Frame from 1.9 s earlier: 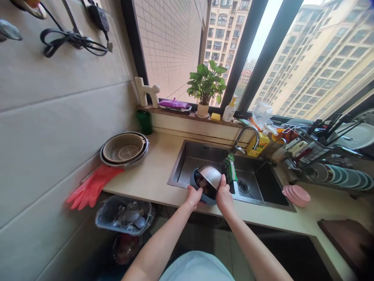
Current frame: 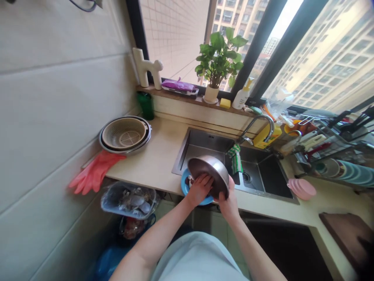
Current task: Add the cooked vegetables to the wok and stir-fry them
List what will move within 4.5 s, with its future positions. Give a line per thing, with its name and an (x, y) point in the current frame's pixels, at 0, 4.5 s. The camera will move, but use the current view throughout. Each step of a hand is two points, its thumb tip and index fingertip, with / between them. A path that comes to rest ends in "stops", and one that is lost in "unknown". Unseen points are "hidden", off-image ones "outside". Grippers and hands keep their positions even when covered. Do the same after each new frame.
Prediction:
stainless steel bowl: (209, 176) (259, 164)
left hand: (212, 186)/(214, 178) (250, 163)/(247, 165)
right hand: (220, 193)/(227, 175) (266, 157)/(263, 157)

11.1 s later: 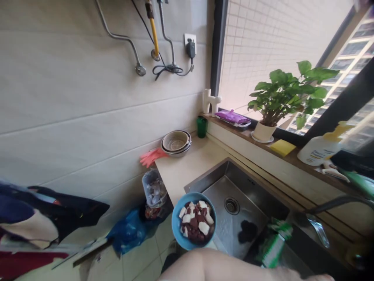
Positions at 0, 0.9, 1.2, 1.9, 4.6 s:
stainless steel bowl: hidden hidden (196, 150) (179, 141) hidden
beige plastic colander: (175, 140) (172, 139) (167, 125) (170, 134) hidden

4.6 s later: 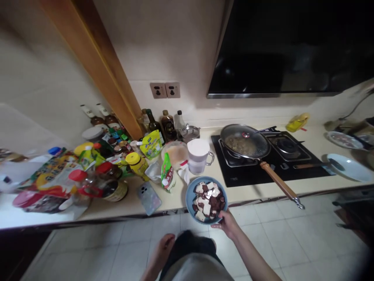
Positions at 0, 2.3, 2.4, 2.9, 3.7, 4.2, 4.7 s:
blue bowl of tofu pieces: (206, 200) (194, 193) stops
clear pitcher with white lid: (198, 156) hidden (237, 191) (231, 195) stops

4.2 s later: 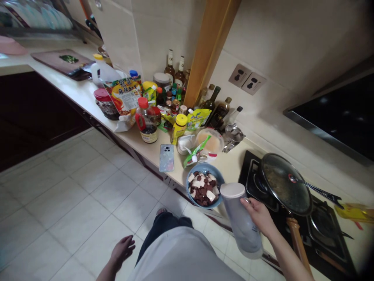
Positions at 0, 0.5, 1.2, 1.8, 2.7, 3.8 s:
clear pitcher with white lid: (241, 219) (241, 219) (243, 220) (244, 220) (243, 218) (239, 157)
left hand: (135, 236)/(133, 237) (137, 236)/(133, 239) (136, 235)/(133, 238) (137, 236)/(133, 239) (137, 237)/(133, 240) (141, 230)/(136, 233)
right hand: (241, 199)/(250, 209) (240, 198)/(248, 208) (240, 198)/(250, 208) (239, 197)/(250, 207) (242, 197)/(251, 208) (236, 173)/(235, 172)

